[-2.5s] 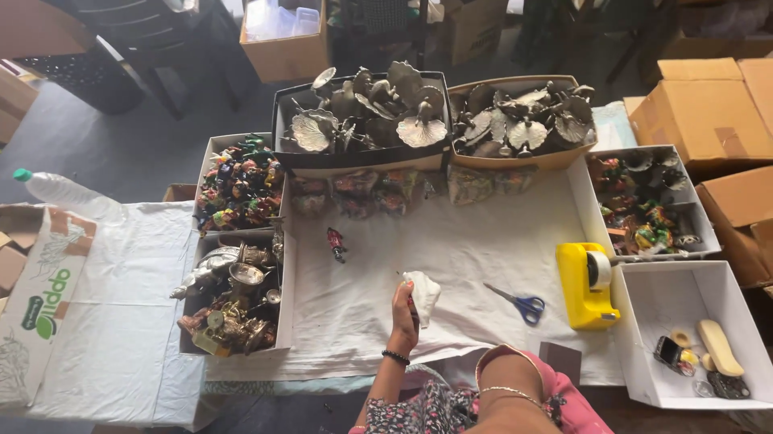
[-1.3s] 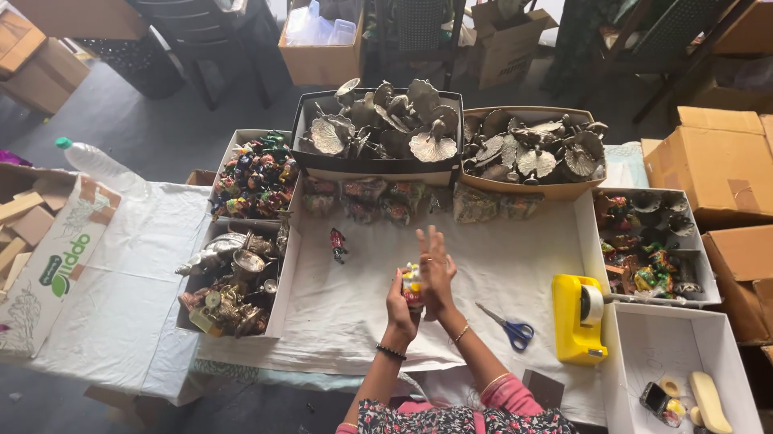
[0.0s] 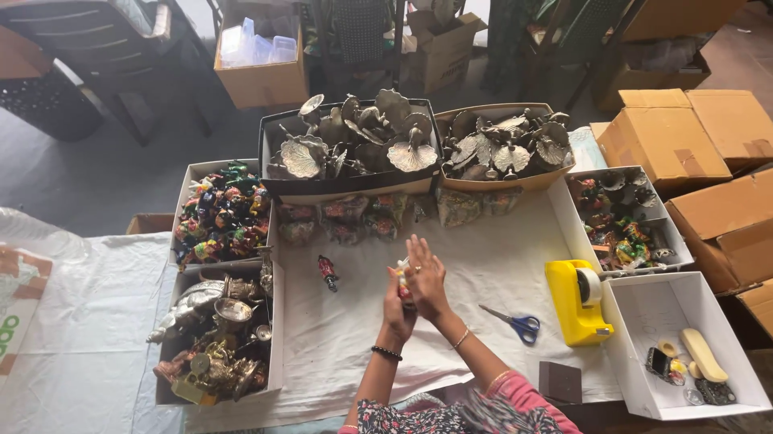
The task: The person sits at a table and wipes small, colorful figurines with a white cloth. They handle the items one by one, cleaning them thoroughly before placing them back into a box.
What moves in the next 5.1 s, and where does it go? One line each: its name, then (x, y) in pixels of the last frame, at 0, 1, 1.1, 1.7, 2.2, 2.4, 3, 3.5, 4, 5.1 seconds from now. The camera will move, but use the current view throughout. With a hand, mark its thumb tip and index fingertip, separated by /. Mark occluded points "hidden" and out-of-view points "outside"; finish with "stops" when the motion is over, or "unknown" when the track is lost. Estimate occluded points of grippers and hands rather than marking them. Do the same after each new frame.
small white figurine with red and yellow paint: (405, 283) (408, 276) (409, 275) (407, 283) (405, 289) (402, 285) (408, 296) (386, 290) (396, 299) hidden
white wiping cloth: hidden (406, 274) (404, 276) (399, 283) (411, 277) (409, 280) (414, 300) (417, 316) (409, 269) (408, 284)
left hand: (389, 271)/(415, 264) (405, 271)/(421, 264) (396, 277)/(413, 271) (398, 277)/(410, 266) (393, 281)/(407, 277) (390, 281)/(407, 279) (396, 284)/(409, 280) (392, 284)/(381, 278) (408, 312)/(403, 286) (401, 282)/(418, 275)
right hand: (407, 270)/(404, 241) (405, 268)/(409, 240) (413, 268)/(417, 241) (393, 282)/(395, 250) (417, 262)/(421, 252) (417, 270)/(417, 263) (412, 270)/(396, 275) (425, 294)/(410, 296) (416, 281)/(414, 264) (403, 288)/(404, 284)

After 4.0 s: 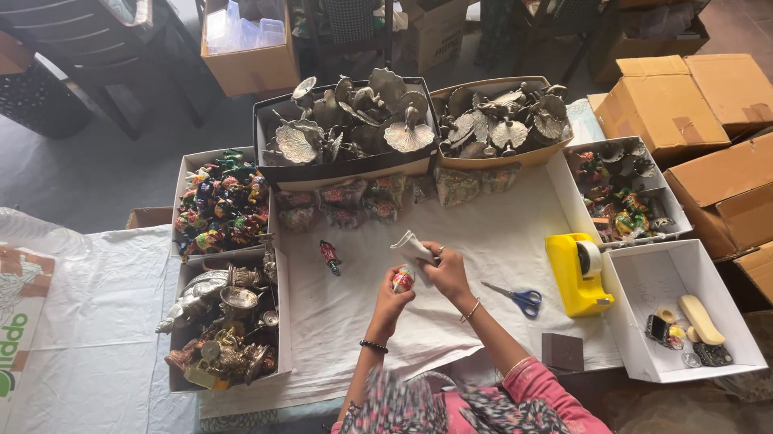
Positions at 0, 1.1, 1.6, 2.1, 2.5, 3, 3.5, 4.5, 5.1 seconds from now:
small white figurine with red and yellow paint: (401, 281) hidden hidden (421, 267) (417, 263) (407, 268) (410, 259) (445, 260) (455, 256)
white wiping cloth: (413, 251) (413, 264) (412, 257) (433, 260) (434, 252) (440, 254) (435, 250) (464, 243) (498, 239)
left hand: (413, 293)/(407, 268) (405, 264)/(422, 257) (414, 269)/(425, 254) (410, 258)/(419, 256) (416, 256)/(420, 253) (390, 263)/(410, 260) (419, 253)/(416, 248) (431, 246)/(447, 254) (439, 242)/(457, 250)
right hand: (421, 262)/(418, 245) (408, 269)/(409, 265) (418, 243)/(418, 225) (442, 243)/(432, 253) (431, 266)/(432, 249) (440, 259)/(440, 250) (421, 262)/(425, 258) (467, 247)/(461, 239) (508, 234)/(503, 228)

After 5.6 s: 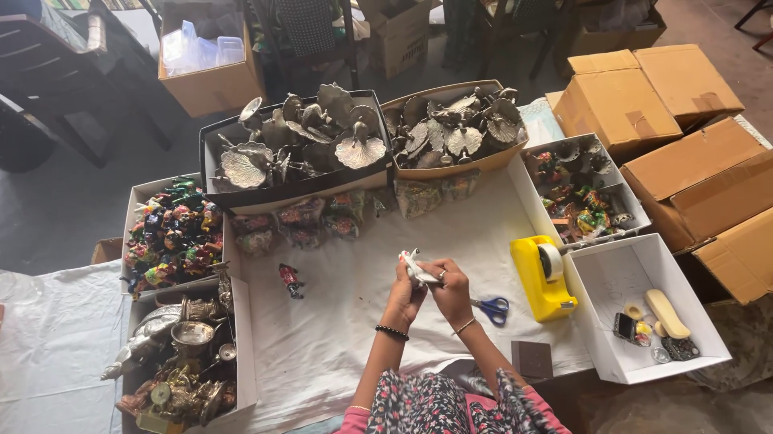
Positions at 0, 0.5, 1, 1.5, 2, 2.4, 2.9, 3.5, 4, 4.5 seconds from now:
small white figurine with red and yellow paint: (412, 269) (414, 265) (406, 265) (399, 253) (411, 263) (401, 282) hidden hidden hidden hidden
white wiping cloth: (424, 272) (437, 263) (430, 273) (412, 259) (419, 262) (434, 270) hidden hidden hidden hidden
left hand: (400, 258)/(417, 263) (403, 251)/(418, 257) (403, 256)/(413, 263) (396, 259)/(401, 251) (401, 263)/(409, 259) (405, 288)/(394, 277) (396, 288)/(394, 274) (392, 283)/(394, 283) stops
right hand: (426, 279)/(421, 261) (444, 256)/(447, 251) (421, 273)/(427, 265) (413, 285)/(404, 258) (408, 282)/(419, 243) (435, 269)/(440, 249) (404, 287)/(395, 273) (401, 283)/(402, 282) stops

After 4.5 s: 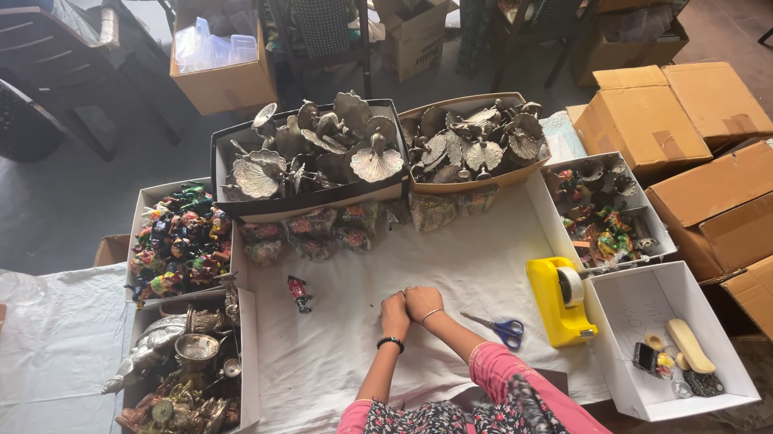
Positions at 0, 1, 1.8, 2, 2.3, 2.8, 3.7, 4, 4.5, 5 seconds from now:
small white figurine with red and yellow paint: hidden hidden (411, 277) (408, 277) (414, 291) (416, 301) (425, 315) (411, 319) (404, 326) (405, 323)
white wiping cloth: hidden (408, 301) (418, 273) (421, 281) (452, 284) (440, 304) (436, 316) (420, 323) (417, 325) (413, 324)
left hand: (402, 303)/(405, 300) (416, 312)/(407, 300) (395, 278)/(416, 262) (394, 277)/(417, 264) (396, 277)/(414, 279) (418, 287)/(416, 289) (429, 309)/(427, 301) (408, 311)/(412, 307) (413, 317)/(402, 321) (405, 318)/(408, 315)
right hand: (410, 299)/(412, 300) (417, 304)/(415, 298) (408, 284)/(412, 263) (416, 288)/(419, 273) (464, 273)/(447, 274) (433, 303)/(433, 310) (438, 309)/(427, 326) (422, 324)/(416, 338) (419, 329)/(410, 332) (416, 326)/(408, 310)

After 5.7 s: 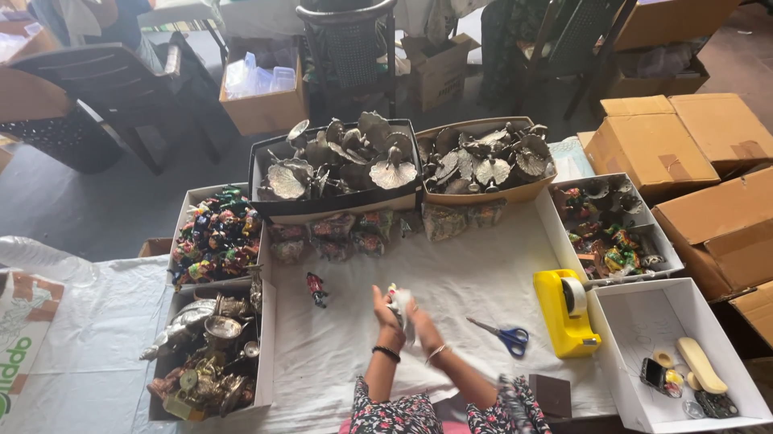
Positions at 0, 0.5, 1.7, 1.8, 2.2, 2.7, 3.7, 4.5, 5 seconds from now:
white wiping cloth: (405, 312) (405, 313) (398, 305) (398, 301) (400, 301) (389, 309) (400, 295) (393, 303) (403, 291)
left hand: (372, 287)/(400, 290) (375, 288)/(403, 291) (361, 295)/(387, 298) (364, 296)/(390, 302) (347, 296)/(377, 296) (359, 301)/(389, 305) (363, 286)/(397, 289) (362, 284)/(393, 289) (364, 278)/(394, 298)
right hand: (407, 305)/(411, 289) (416, 290)/(406, 277) (390, 306)/(393, 290) (395, 295)/(400, 277) (399, 297)/(407, 277) (380, 305)/(381, 289) (390, 302)/(394, 279) (384, 305)/(384, 280) (405, 277)/(403, 263)

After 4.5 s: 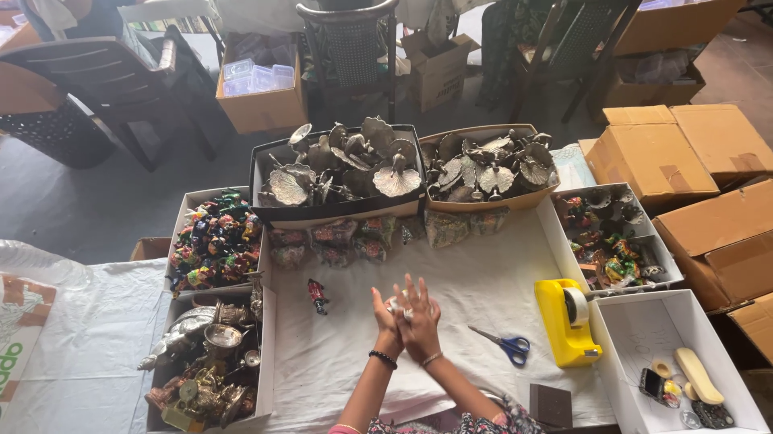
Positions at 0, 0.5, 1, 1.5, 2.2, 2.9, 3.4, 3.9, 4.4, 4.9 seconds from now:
small white figurine with red and yellow paint: (394, 305) (402, 313) (395, 302) hidden hidden (405, 303) (402, 302) (400, 301) (399, 315) (403, 321)
white wiping cloth: (405, 310) (413, 297) (427, 311) (405, 309) (416, 303) (415, 297) (406, 299) (416, 305) (418, 298) (419, 292)
left hand: (371, 289)/(403, 295) (374, 284)/(404, 304) (359, 287)/(391, 291) (374, 289)/(403, 305) (377, 292)/(410, 299) (377, 287)/(405, 299) (377, 281)/(411, 284) (365, 294)/(395, 294) (376, 293)/(404, 303) (377, 298)/(402, 314)
right hand: (396, 312)/(396, 287) (416, 283)/(413, 269) (441, 293)/(433, 272) (399, 304)/(412, 275) (433, 282)/(432, 297) (417, 295)/(419, 269) (407, 300)/(404, 274) (415, 307)/(415, 288) (399, 298)/(398, 275) (406, 297)/(402, 279)

